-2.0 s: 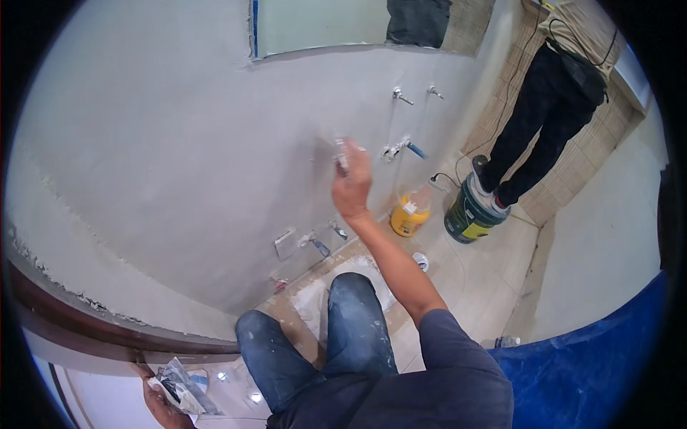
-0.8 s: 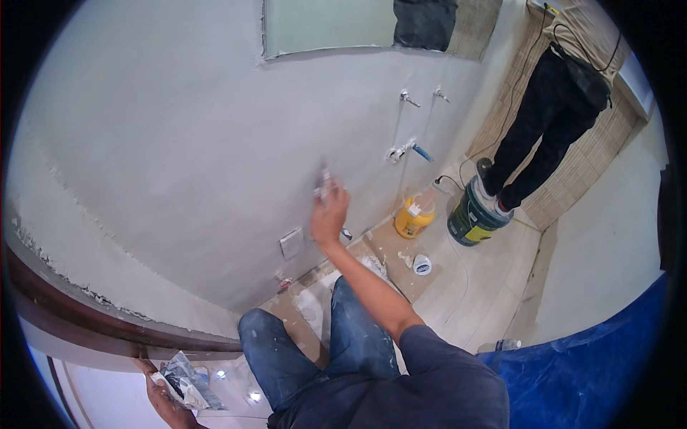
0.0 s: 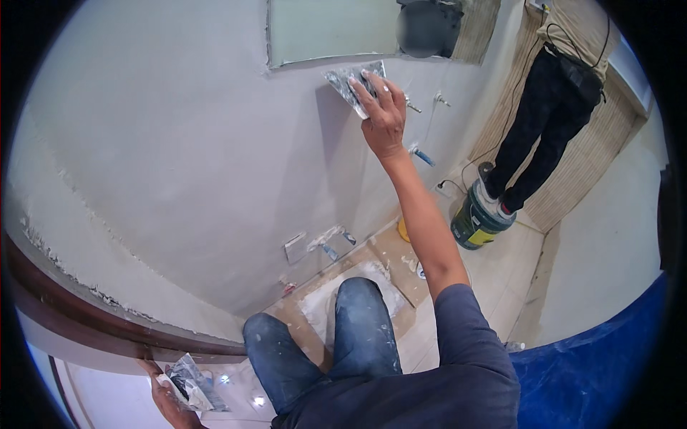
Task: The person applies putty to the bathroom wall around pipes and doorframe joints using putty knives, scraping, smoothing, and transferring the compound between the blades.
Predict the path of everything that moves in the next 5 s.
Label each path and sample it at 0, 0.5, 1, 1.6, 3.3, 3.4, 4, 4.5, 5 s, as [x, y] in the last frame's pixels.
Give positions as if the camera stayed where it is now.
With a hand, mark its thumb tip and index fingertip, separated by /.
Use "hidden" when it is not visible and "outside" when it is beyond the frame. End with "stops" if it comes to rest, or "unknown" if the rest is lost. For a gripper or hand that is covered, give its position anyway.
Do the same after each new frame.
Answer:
wide metal putty knife: [357, 86] [372, 137] [350, 89] [358, 82] [393, 95] [383, 94] [310, 102] [323, 158] [277, 102]
right hand: [373, 100]/[354, 78] [381, 148]/[376, 128] [341, 105]/[352, 84] [368, 95]/[353, 75] [386, 91]/[389, 91] [373, 94]/[379, 91] [316, 117]/[298, 100] [339, 169]/[331, 144] [278, 132]/[288, 102]

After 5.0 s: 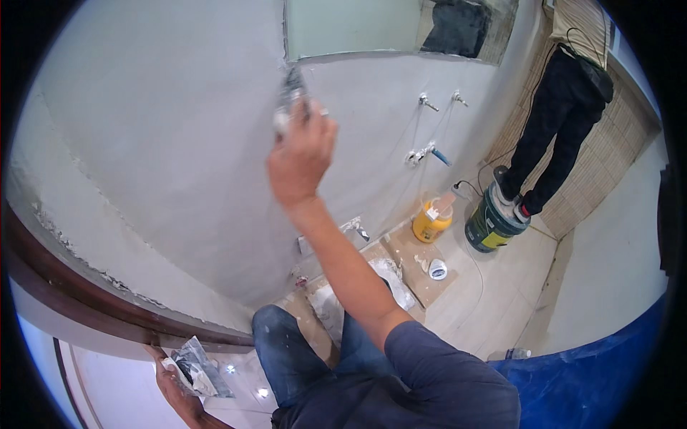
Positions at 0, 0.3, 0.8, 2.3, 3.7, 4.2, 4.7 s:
wide metal putty knife: [291, 97] [266, 160] [306, 110] [289, 143] [320, 148] [347, 177] [345, 86]
right hand: [292, 126]/[302, 97] [291, 168]/[265, 145] [318, 131]/[296, 115] [300, 165]/[298, 134] [330, 161]/[308, 145] [356, 190]/[341, 171] [354, 103]/[334, 84]

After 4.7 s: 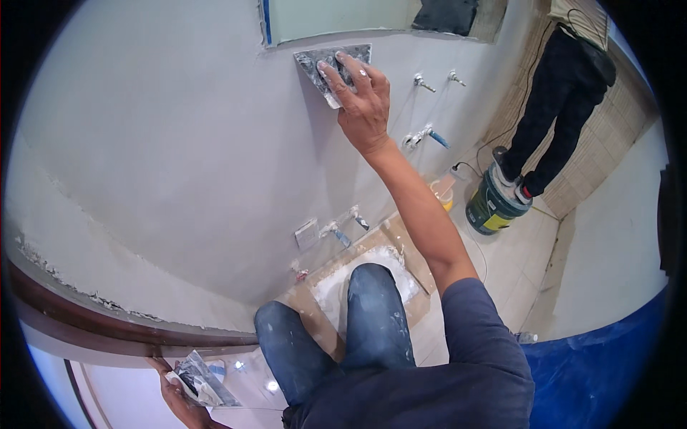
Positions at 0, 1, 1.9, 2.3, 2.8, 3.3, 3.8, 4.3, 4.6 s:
wide metal putty knife: [334, 70] [393, 128] [322, 144] [367, 157] [262, 190] [374, 134] [389, 161] [317, 177] [384, 122]
right hand: [345, 87]/[322, 68] [386, 134]/[398, 122] [325, 163]/[315, 141] [364, 164]/[373, 144] [281, 204]/[264, 179] [360, 151]/[373, 131] [390, 157]/[389, 152] [338, 184]/[333, 157] [386, 142]/[381, 116]

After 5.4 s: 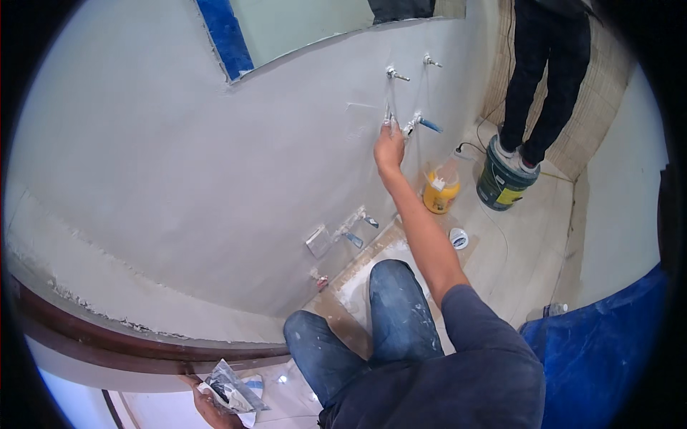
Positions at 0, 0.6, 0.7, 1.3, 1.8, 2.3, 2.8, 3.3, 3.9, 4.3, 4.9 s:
wide metal putty knife: [389, 118] [382, 133] [388, 113] [396, 130] [304, 207] [384, 112] [282, 230] [365, 131] [348, 123] [355, 158] [369, 118]
right hand: [382, 123]/[387, 117] [376, 141]/[376, 121] [379, 118]/[385, 101] [388, 134]/[392, 118] [321, 218]/[309, 193] [379, 119]/[386, 105] [302, 236]/[285, 218] [368, 151]/[370, 127] [365, 137]/[342, 119] [367, 175]/[348, 157] [381, 132]/[377, 107]

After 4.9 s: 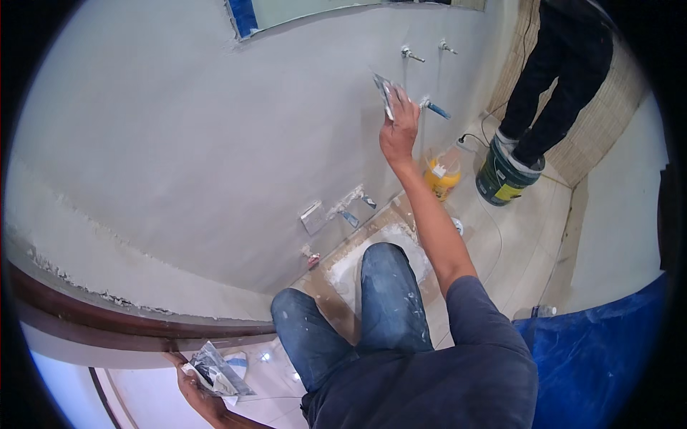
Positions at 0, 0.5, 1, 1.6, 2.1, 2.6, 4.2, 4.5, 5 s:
wide metal putty knife: [384, 94] [352, 139] [396, 144] [317, 175] [400, 99] [299, 191] [296, 184] [320, 126] [387, 124]
right hand: [395, 110]/[394, 84] [361, 158]/[346, 134] [391, 149]/[395, 133] [328, 187]/[331, 162] [393, 105]/[402, 100] [323, 199]/[307, 172] [320, 194]/[298, 169] [326, 148]/[311, 123] [382, 131]/[388, 121]

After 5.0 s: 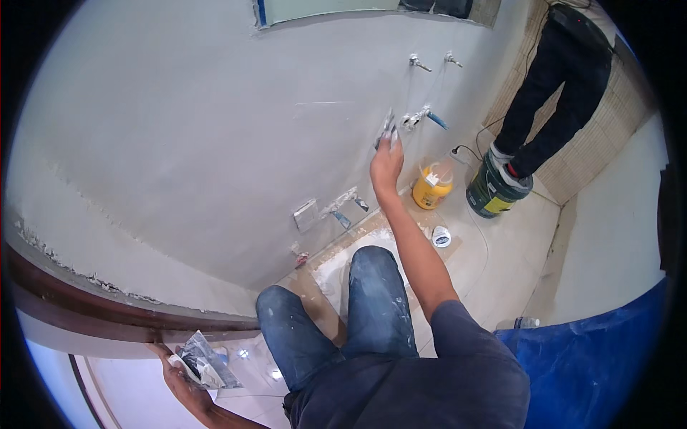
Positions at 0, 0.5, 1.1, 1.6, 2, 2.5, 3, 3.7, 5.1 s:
wide metal putty knife: [386, 130] [258, 195] [310, 113] [335, 121] [323, 110] [334, 195] [343, 148] [343, 121] [310, 101]
right hand: [381, 137]/[388, 127] [285, 199]/[263, 175] [322, 128]/[299, 112] [346, 136]/[325, 119] [339, 122]/[312, 106] [350, 204]/[336, 182] [346, 166]/[341, 141] [328, 137]/[344, 121] [325, 117]/[298, 99]

